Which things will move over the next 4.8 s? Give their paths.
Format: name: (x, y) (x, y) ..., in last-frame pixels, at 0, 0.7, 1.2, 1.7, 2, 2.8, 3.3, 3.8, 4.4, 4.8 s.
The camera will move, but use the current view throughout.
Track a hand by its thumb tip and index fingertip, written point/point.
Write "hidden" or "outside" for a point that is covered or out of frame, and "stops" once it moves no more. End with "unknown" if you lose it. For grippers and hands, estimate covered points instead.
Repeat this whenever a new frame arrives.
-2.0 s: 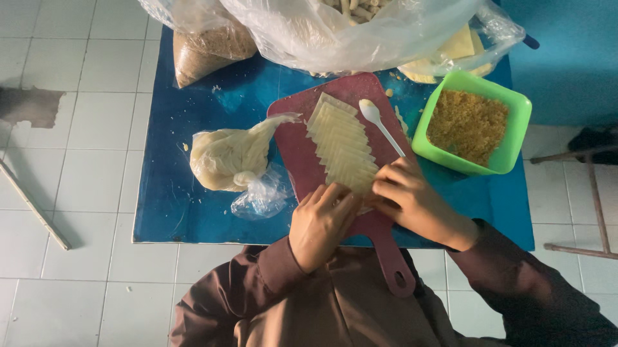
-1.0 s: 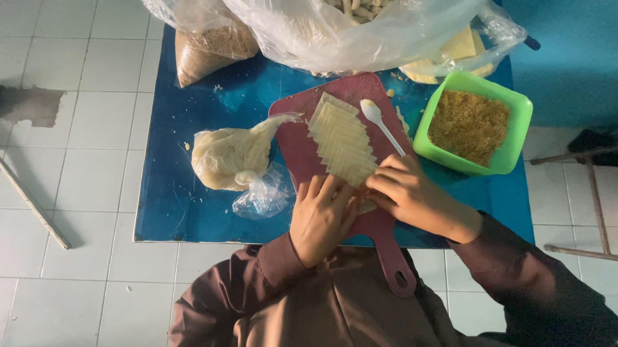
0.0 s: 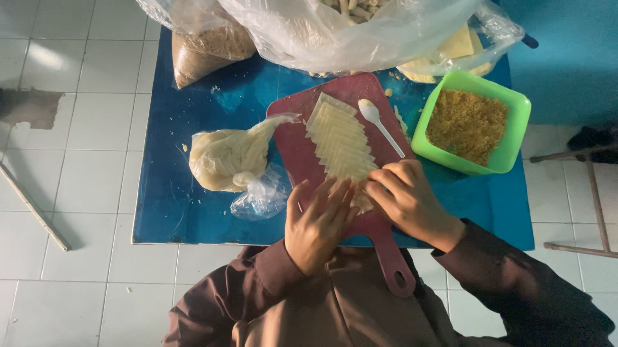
pale spring roll wrapper: (358, 188) (347, 177) (355, 157) hidden hidden hidden hidden hidden hidden hidden
left hand: (353, 209)/(351, 184) (341, 208)/(348, 181) (336, 216)/(345, 194) (343, 212)/(337, 197) (346, 213)/(336, 202) (343, 211)/(339, 203) (347, 210)/(349, 195) (346, 205)/(345, 189) (351, 203)/(349, 188) (360, 202)/(355, 188)
right hand: (374, 194)/(365, 184) (363, 187)/(352, 164) (363, 163)/(362, 151) (458, 72)/(458, 69) (432, 121)/(438, 109) (460, 123)/(462, 120) (401, 162)/(400, 154) (366, 203)/(356, 191) (366, 198)/(365, 189) (378, 193)/(382, 184)

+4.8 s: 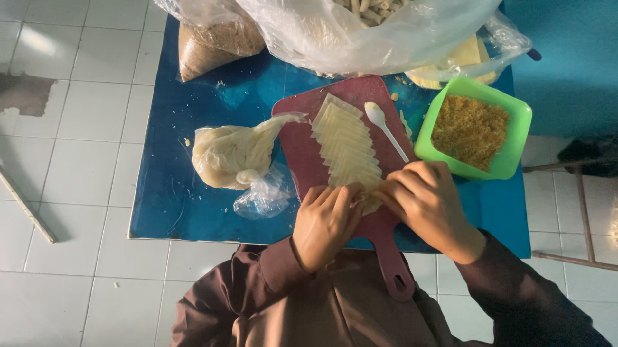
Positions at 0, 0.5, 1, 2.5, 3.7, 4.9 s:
right hand: (379, 196)/(383, 187) (383, 198)/(388, 187) (382, 212)/(365, 203) (373, 200)/(370, 189) (381, 203)/(376, 195) (367, 197)/(368, 186)

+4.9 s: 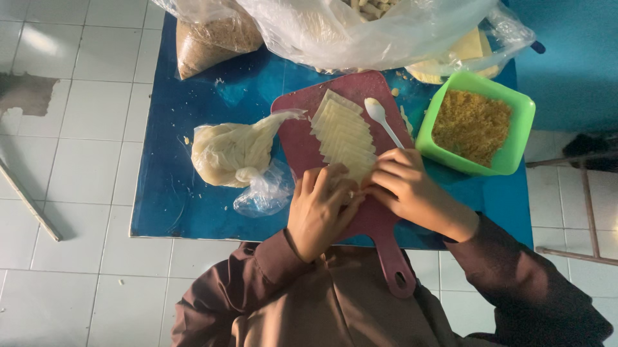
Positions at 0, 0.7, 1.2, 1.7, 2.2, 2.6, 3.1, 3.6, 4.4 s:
pale spring roll wrapper: (361, 188) (362, 191) (361, 188) (357, 179) (352, 176) (352, 171) (371, 156) hidden hidden
left hand: (359, 198)/(354, 189) (352, 202)/(356, 185) (353, 198)/(353, 182) (351, 202)/(349, 173) (341, 204)/(349, 179) (345, 194)/(344, 166) (336, 208)/(346, 186) (346, 200)/(339, 184) (345, 197)/(341, 185)
right hand: (368, 194)/(369, 183) (371, 196)/(367, 186) (370, 196)/(372, 187) (370, 188)/(365, 178) (377, 190)/(362, 172) (375, 182)/(361, 169) (383, 165)/(383, 151) (477, 99)/(482, 95) (468, 127)/(468, 120)

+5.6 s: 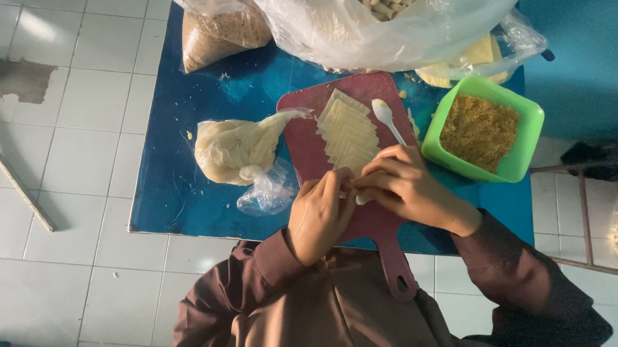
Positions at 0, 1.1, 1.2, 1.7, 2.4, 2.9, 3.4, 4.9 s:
pale spring roll wrapper: (358, 195) (367, 190) (369, 187) (370, 185) (364, 192) (367, 189) (361, 186) (361, 181)
left hand: (354, 193)/(349, 174) (361, 189)/(352, 172) (362, 191)/(353, 176) (363, 195)/(358, 176) (360, 197)/(353, 176) (351, 206)/(363, 192) (353, 191)/(351, 183) (361, 188)/(351, 178)
right hand: (364, 198)/(352, 184) (380, 188)/(386, 182) (389, 182)/(392, 176) (386, 187)/(390, 178) (382, 199)/(368, 187) (378, 200)/(369, 189) (369, 188)/(372, 177) (373, 189)/(372, 177)

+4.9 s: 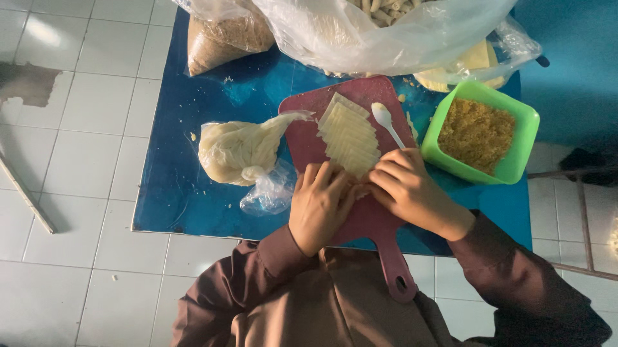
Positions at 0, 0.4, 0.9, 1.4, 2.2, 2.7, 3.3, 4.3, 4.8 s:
pale spring roll wrapper: (361, 183) (359, 179) (362, 181) (359, 174) (353, 165) (354, 159) hidden hidden hidden
left hand: (361, 191)/(351, 180) (354, 188)/(352, 174) (356, 184)/(354, 172) (356, 195)/(352, 170) (346, 191)/(350, 162) (338, 205)/(346, 187) (349, 196)/(339, 177) (346, 189)/(345, 179) (351, 189)/(350, 173)
right hand: (373, 192)/(371, 179) (369, 186)/(371, 175) (374, 190)/(371, 180) (368, 177)/(366, 169) (377, 178)/(362, 160) (366, 162)/(363, 154) (511, 65)/(514, 63) (475, 124)/(476, 114) (362, 188)/(361, 177)

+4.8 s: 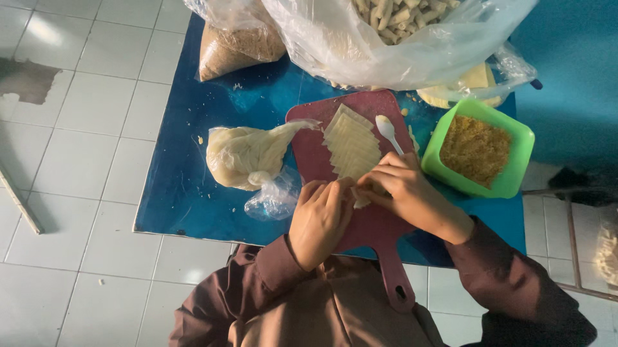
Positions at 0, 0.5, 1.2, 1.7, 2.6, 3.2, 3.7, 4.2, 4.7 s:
pale spring roll wrapper: (359, 197) (362, 196) (365, 195) (371, 193) (372, 191) (370, 190) (369, 191) (364, 191) (365, 187)
left hand: (352, 198)/(352, 182) (354, 192)/(350, 175) (356, 193)/(352, 176) (360, 196)/(356, 183) (366, 200)/(366, 178) (366, 198)/(363, 172) (351, 211)/(370, 194) (359, 191)/(350, 186) (353, 200)/(358, 184)
right hand: (363, 198)/(362, 186) (371, 199)/(362, 187) (377, 197)/(375, 189) (390, 189)/(391, 181) (384, 191)/(388, 181) (379, 197)/(374, 187) (387, 201)/(376, 194) (372, 202)/(370, 184) (374, 188)/(374, 179)

